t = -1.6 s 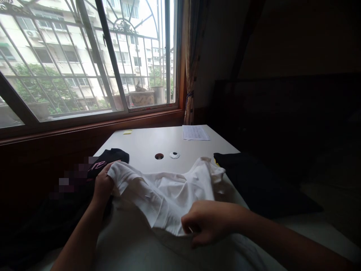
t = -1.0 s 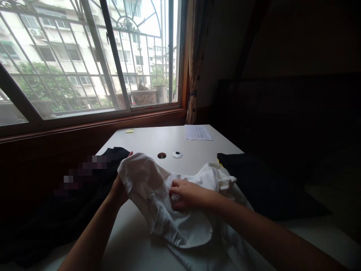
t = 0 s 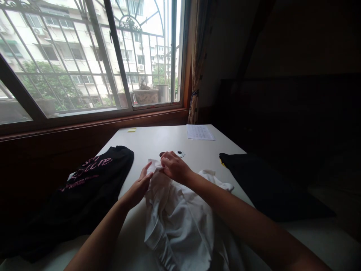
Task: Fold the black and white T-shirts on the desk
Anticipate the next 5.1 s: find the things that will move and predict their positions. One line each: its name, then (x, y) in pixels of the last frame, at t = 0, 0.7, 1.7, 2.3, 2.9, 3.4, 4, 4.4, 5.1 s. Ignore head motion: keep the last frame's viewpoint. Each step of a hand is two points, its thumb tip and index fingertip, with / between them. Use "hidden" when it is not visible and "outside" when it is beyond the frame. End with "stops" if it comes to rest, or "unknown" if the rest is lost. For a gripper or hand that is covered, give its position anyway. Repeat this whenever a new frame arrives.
white T-shirt: (182, 215) (194, 208) (184, 203) (185, 211) (185, 210) (187, 213) (189, 210) (191, 209) (175, 191)
left hand: (153, 172)/(151, 162) (170, 199)/(172, 187) (133, 168)/(134, 169) (150, 173)/(151, 169) (152, 176)/(151, 168) (142, 167)/(141, 164) (148, 172)/(147, 167) (159, 192)/(177, 184) (125, 165)/(125, 162)
right hand: (162, 167)/(162, 167) (190, 146)/(192, 148) (198, 174)/(205, 175) (210, 175)/(206, 161) (207, 190)/(203, 166) (208, 200)/(201, 168) (219, 166)/(222, 156) (218, 167)/(220, 157) (224, 164)/(233, 155)

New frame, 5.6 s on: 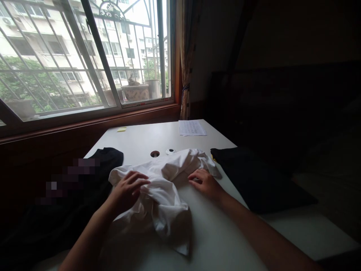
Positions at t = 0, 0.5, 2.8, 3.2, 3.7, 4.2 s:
white T-shirt: (161, 192) (160, 187) (178, 194) (180, 202) stops
left hand: (137, 188)/(151, 184) (158, 221)/(176, 204) (120, 195)/(129, 207) (144, 177)/(146, 177) (134, 181)/(136, 175) (136, 183)/(136, 183)
right hand: (190, 182)/(189, 181) (178, 211)/(171, 199) (227, 162)/(222, 157) (223, 165)/(214, 165) (211, 162)/(209, 163) (197, 182)/(196, 182)

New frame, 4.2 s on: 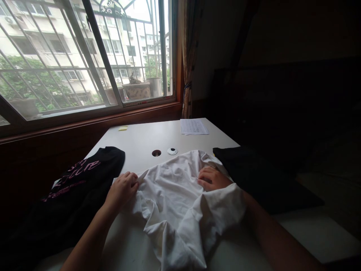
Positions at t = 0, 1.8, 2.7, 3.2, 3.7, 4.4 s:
white T-shirt: (179, 203) (180, 208) (174, 201) (174, 191) (176, 196) (176, 192)
left hand: (137, 182)/(138, 182) (156, 177)/(160, 169) (140, 152)/(137, 155) (138, 140)/(140, 138) (149, 163)/(149, 157) (143, 160)/(145, 154)

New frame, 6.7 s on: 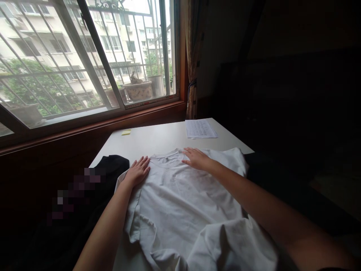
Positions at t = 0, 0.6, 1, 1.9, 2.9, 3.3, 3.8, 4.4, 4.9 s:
white T-shirt: (183, 207) (181, 207) (182, 208) (182, 209) (183, 210) (183, 214) (183, 216) (178, 208) (176, 206)
left hand: (149, 168)/(150, 160) (147, 167)/(148, 160) (138, 185)/(139, 178) (93, 231)/(92, 228) (77, 210)/(83, 205) (86, 180)/(88, 183) (112, 171)/(116, 160) (155, 168)/(152, 160) (150, 165)/(146, 157)

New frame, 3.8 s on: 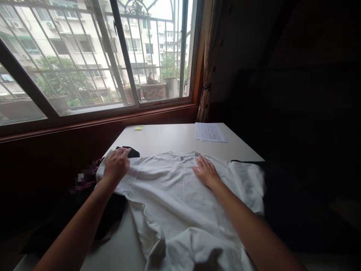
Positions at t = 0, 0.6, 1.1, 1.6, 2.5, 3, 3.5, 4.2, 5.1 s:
white T-shirt: (185, 209) (181, 203) (179, 201) (184, 200) (186, 201) (185, 203) (185, 201) stops
left hand: (127, 158)/(131, 149) (163, 162)/(161, 155) (159, 159)/(155, 153) stops

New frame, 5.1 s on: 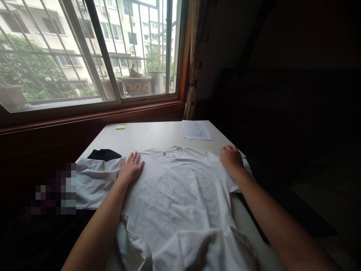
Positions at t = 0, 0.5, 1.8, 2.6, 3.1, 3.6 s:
white T-shirt: (176, 205) (172, 204) (173, 206) (177, 210) (179, 221) (179, 235)
left hand: (143, 162)/(140, 154) (143, 162)/(140, 154) (143, 163)/(141, 155) (151, 184)/(155, 180) outside/(154, 269) outside
right hand: (220, 153)/(216, 150) (178, 158)/(181, 151) (198, 165)/(200, 157) (199, 164)/(201, 157) (217, 252)/(206, 230) (254, 255)/(241, 238)

